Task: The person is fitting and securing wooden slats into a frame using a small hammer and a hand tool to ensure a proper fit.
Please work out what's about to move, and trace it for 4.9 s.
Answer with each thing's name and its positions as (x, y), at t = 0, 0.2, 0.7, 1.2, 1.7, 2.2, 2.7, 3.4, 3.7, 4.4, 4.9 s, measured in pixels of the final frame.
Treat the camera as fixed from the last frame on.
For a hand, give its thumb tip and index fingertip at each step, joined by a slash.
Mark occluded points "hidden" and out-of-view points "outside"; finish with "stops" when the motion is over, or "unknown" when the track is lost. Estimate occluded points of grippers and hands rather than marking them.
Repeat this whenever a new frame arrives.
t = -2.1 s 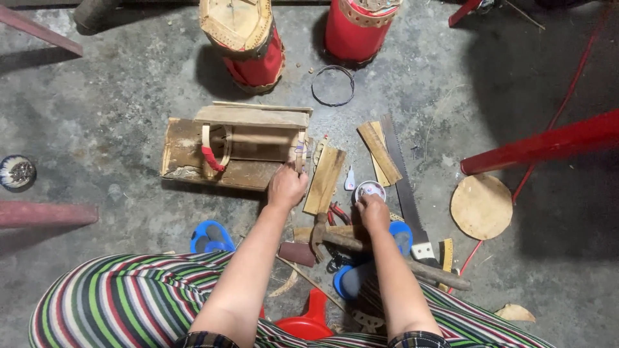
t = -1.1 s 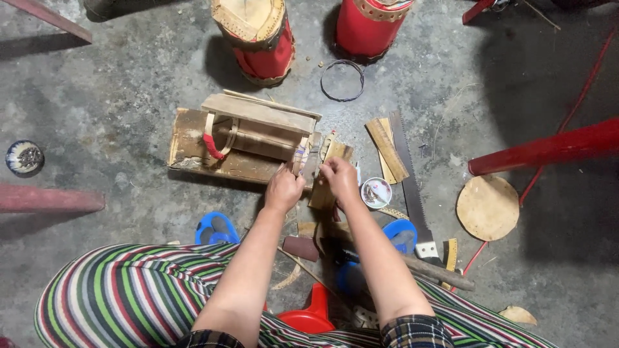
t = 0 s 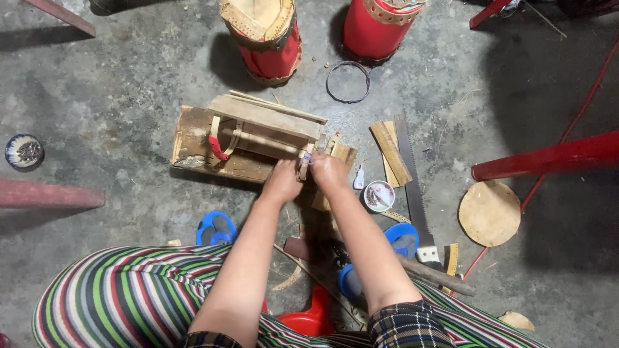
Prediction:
hammer with wooden handle: (408, 266) (408, 266) (408, 266) (408, 266) (387, 257) (361, 176) (347, 173) (350, 172) (346, 173) (345, 180) (354, 172)
left hand: (299, 180)/(300, 174) (293, 172)/(294, 174) (305, 162)/(304, 160) (303, 161)/(303, 164) (303, 163)/(302, 161) (304, 160)/(303, 158) (300, 163)/(301, 162) (302, 160)/(303, 161) (302, 159)/(302, 161) (303, 158)/(303, 166) (304, 161)/(304, 167)
right hand: (313, 160)/(314, 158) (315, 162)/(315, 159) (318, 162)/(317, 167) (331, 186)/(332, 167) (349, 245)/(354, 232) (342, 176)/(354, 167) (326, 176)/(340, 165) (332, 173)/(346, 166) (327, 175)/(341, 172) (316, 182)/(336, 184) (330, 171)/(347, 176)

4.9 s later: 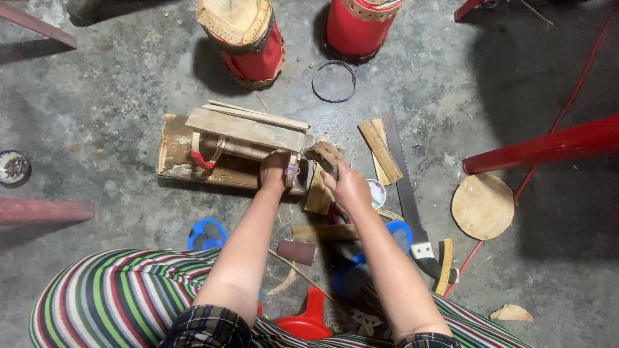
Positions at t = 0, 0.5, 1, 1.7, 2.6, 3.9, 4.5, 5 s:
wooden slat drum frame with two hoops: (246, 141) (245, 140) (247, 141) (248, 140) (247, 140) (265, 101) (265, 103) (271, 121)
hammer with wooden handle: (338, 174) (326, 173) (327, 174) (337, 176) (323, 179) (358, 195) (337, 216) (337, 216)
left hand: (291, 163)/(292, 169) (288, 168)/(290, 170) (291, 162)/(291, 169) (288, 163)/(289, 168) (291, 163)/(291, 166) (288, 160)/(287, 160) (293, 148)/(291, 150) (301, 157)/(303, 153)
right hand: (317, 173)/(335, 176) (311, 177)/(327, 174) (311, 177)/(330, 176) (321, 176)/(336, 171) (310, 183)/(326, 181) (351, 205)/(361, 194) (303, 119)/(300, 123) (311, 124)/(308, 125)

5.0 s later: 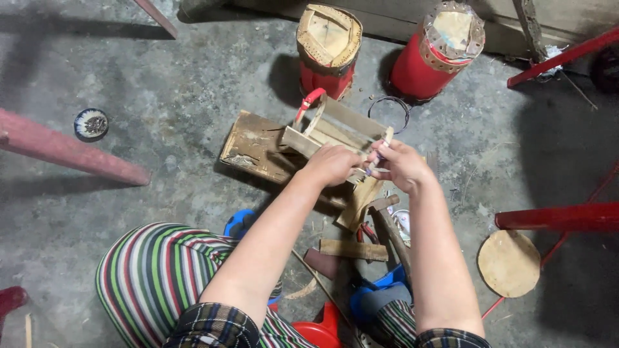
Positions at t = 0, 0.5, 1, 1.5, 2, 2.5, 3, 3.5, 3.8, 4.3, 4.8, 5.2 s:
wooden slat drum frame with two hoops: (339, 135) (342, 162) (349, 175) (346, 171) (345, 169) (345, 168) (346, 168) (346, 167) (342, 161) (340, 163) (351, 165) (352, 159)
left hand: (358, 173)/(359, 170) (376, 189)/(379, 187) (357, 153)/(362, 142) (301, 144)/(299, 149) (307, 149)/(302, 148) (307, 146)/(302, 150) (305, 147)/(304, 152) (308, 150)/(295, 138) (371, 193)/(375, 173) (372, 181)/(370, 180) (326, 154)/(322, 139) (315, 138)/(321, 140)
right hand: (376, 146)/(372, 146) (396, 162)/(389, 161) (376, 186)/(394, 168) (378, 179)/(396, 162) (376, 180)/(395, 162) (375, 181)/(394, 163) (381, 178)/(397, 161) (386, 187)/(402, 163) (383, 185)/(394, 164) (386, 185)/(398, 165) (385, 173)/(402, 153) (398, 158)/(396, 148)

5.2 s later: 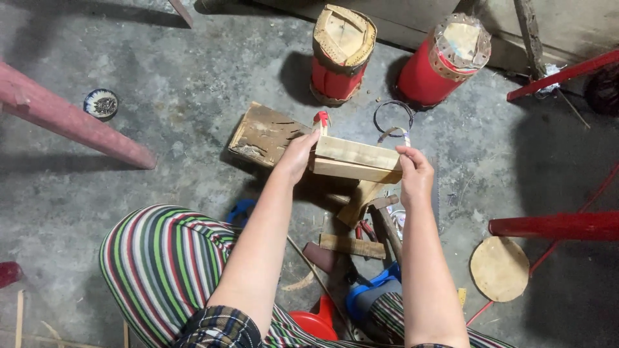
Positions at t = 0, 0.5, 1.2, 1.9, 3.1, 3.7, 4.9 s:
wooden slat drum frame with two hoops: (359, 155) (358, 151) (348, 151) (355, 141) (341, 144) (345, 152) (340, 158)
left hand: (327, 130)/(331, 133) (323, 130)/(324, 130) (317, 140)/(323, 145) (337, 115)/(335, 132) (305, 166)/(296, 172) (302, 169)/(294, 174) (300, 172)/(291, 172)
right hand: (402, 157)/(401, 147) (384, 163)/(396, 140) (372, 170)/(382, 160) (349, 183)/(349, 179) (317, 193)/(316, 174) (308, 188)/(315, 176) (313, 193)/(317, 172)

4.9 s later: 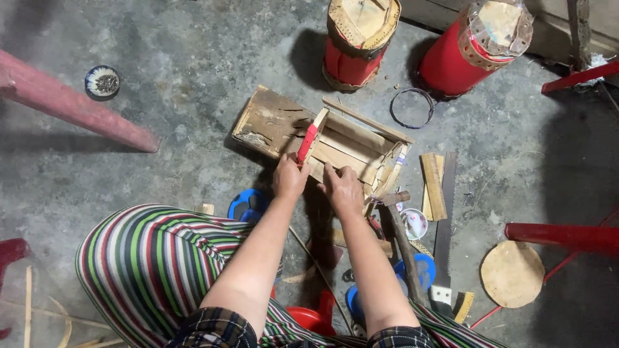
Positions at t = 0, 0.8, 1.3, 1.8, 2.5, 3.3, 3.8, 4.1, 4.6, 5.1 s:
wooden slat drum frame with two hoops: (352, 151) (352, 149) (352, 148) (350, 149) (339, 139) (343, 147) (348, 144) (349, 142) (349, 142) (345, 138)
left hand: (308, 164)/(299, 163) (307, 167)/(299, 163) (308, 166)/(299, 162) (355, 200)/(349, 191) (353, 194)/(350, 183) (354, 189)/(359, 185) (361, 203)/(358, 185) (356, 197)/(355, 182) (359, 196)/(357, 187) (362, 204)/(360, 192)
right hand: (321, 187)/(326, 165) (333, 196)/(337, 180) (390, 164)/(387, 160) (391, 170)/(385, 168) (363, 183)/(355, 182) (368, 197)/(373, 204) (380, 192)/(382, 194) (380, 193)/(382, 192) (375, 191)/(379, 188) (380, 193)/(383, 180)

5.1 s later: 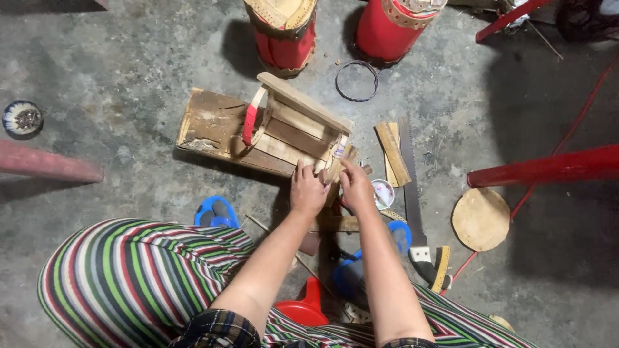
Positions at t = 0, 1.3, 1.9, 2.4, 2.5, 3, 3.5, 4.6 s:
wooden slat drum frame with two hoops: (295, 126) (288, 120) (287, 106) (303, 123) (310, 119) (321, 121) (327, 128) (327, 126)
left hand: (327, 187)/(322, 176) (247, 101)/(243, 103) (231, 90)/(233, 100) (256, 131)/(245, 117) (260, 137)/(257, 127) (274, 135)/(272, 132) (271, 141)/(273, 140) (277, 149)/(277, 149)
right hand: (339, 172)/(340, 159) (327, 148)/(323, 144) (331, 139)/(325, 127) (334, 143)/(346, 132) (346, 140)/(356, 130) (318, 170)/(317, 162) (272, 143)/(275, 137) (278, 145)/(280, 147)

